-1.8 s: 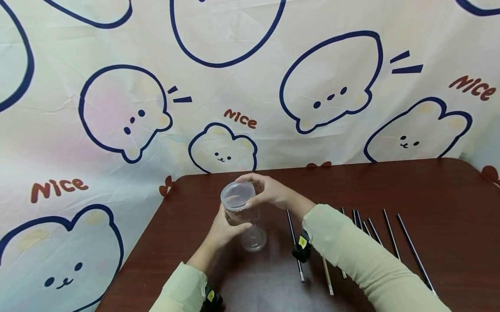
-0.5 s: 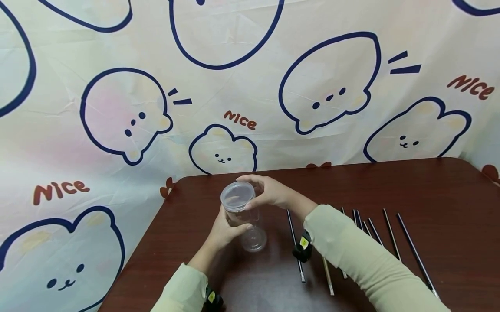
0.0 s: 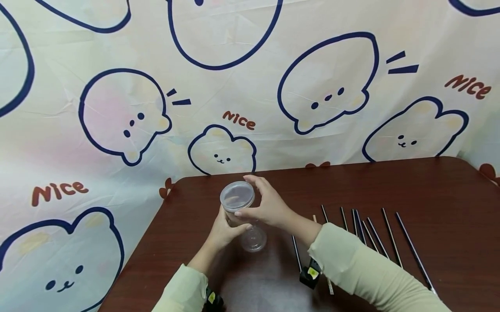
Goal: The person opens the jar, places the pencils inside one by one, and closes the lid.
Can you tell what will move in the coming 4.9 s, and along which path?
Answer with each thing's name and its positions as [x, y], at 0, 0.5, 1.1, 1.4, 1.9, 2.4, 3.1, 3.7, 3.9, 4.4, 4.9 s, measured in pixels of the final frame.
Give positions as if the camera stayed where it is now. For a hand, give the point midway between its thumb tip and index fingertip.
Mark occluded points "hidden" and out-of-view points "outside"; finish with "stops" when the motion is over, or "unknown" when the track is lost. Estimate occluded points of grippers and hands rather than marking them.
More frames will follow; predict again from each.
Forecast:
clear plastic jar lid: [237, 195] [236, 195] [237, 194] [237, 194] [237, 194] [237, 194] [237, 191] [252, 193] [258, 200] [267, 226] [269, 262]
right hand: [235, 194] [226, 195] [229, 195] [231, 193] [234, 191] [233, 193] [229, 190] [244, 193] [249, 199] [258, 228] [260, 264]

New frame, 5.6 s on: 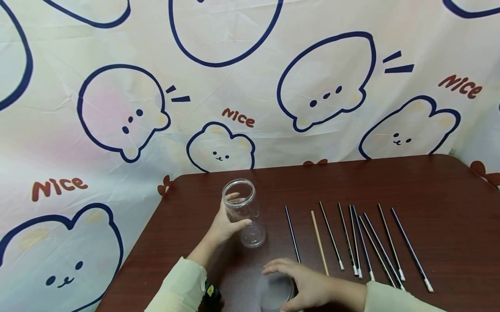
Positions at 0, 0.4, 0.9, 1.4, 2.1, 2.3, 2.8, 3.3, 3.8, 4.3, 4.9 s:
clear plastic jar lid: [276, 291] [277, 299] stops
right hand: [266, 291] [264, 300] [265, 304] [265, 303] [275, 285] [282, 274] [320, 244] [354, 229] [381, 221] [397, 223] [396, 230]

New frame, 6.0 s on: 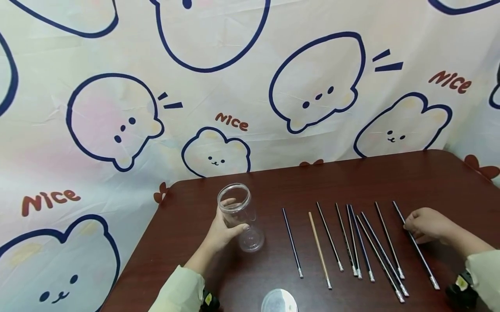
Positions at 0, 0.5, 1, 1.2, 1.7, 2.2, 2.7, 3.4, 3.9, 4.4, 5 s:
blue striped pencil: hidden [406, 234] [370, 223] [358, 220] [334, 214] [309, 199] [285, 179] [260, 158] [253, 156] [247, 173] [244, 182]

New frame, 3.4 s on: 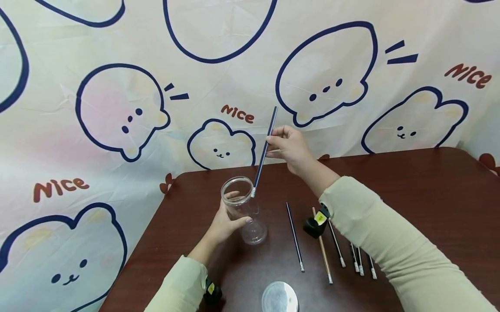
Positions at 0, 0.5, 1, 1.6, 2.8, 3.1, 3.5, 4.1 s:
blue striped pencil: [264, 153] [257, 150] [250, 167] [248, 176] [248, 186] [248, 187] [247, 188] [247, 199]
right hand: [263, 137] [257, 137] [247, 150] [242, 159] [236, 158] [235, 155] [234, 152] [232, 169]

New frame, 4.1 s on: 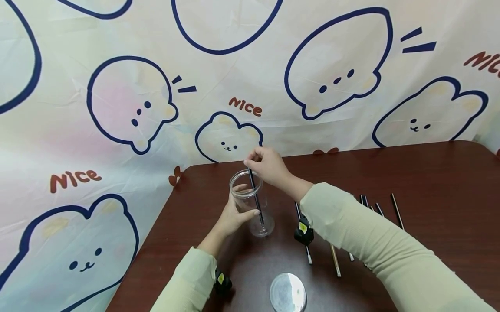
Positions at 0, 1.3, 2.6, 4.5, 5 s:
blue striped pencil: [255, 192] [253, 203] stops
dark green pencil: [402, 223] [402, 223] [402, 223] hidden [413, 221]
right hand: [241, 163] [280, 167] [380, 193] unknown

